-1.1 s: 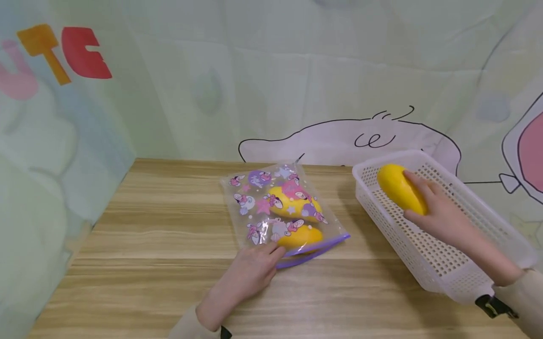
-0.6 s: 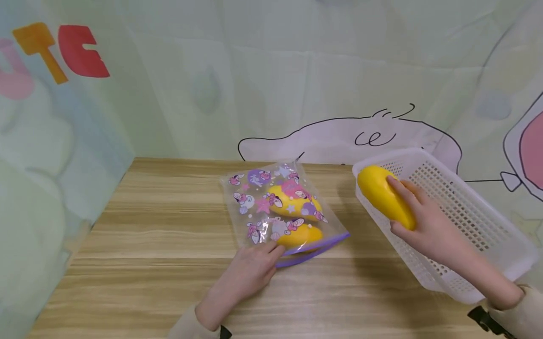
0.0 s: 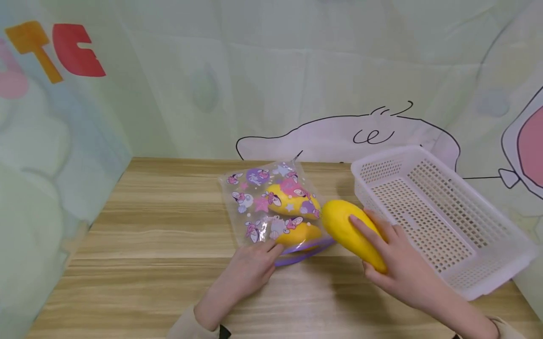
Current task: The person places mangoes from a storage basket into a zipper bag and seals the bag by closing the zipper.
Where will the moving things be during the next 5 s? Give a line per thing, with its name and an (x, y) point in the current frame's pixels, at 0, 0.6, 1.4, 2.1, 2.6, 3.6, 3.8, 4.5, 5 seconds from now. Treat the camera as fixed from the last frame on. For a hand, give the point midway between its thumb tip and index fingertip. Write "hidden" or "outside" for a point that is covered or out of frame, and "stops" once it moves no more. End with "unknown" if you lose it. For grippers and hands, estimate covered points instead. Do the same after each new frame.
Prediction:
yellow mango: (354, 234) (326, 276) (308, 273) (302, 267) (300, 267) (296, 262) (289, 252) (266, 225) (265, 227)
right hand: (348, 241) (322, 287) (304, 278) (298, 277) (305, 286) (302, 307) (297, 298) (279, 272) (281, 286)

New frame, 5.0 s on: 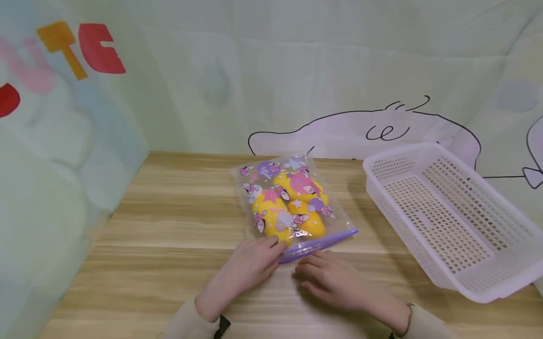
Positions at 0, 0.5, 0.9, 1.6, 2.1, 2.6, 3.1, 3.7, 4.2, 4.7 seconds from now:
left hand: (273, 253) (250, 260) (246, 260) (244, 263) (247, 261) (242, 261) (240, 260) (238, 260) (236, 260) (233, 259)
right hand: (287, 277) (273, 265) (253, 261) (251, 257) (254, 255) (267, 251) (282, 247) (299, 243) (314, 240) (337, 232)

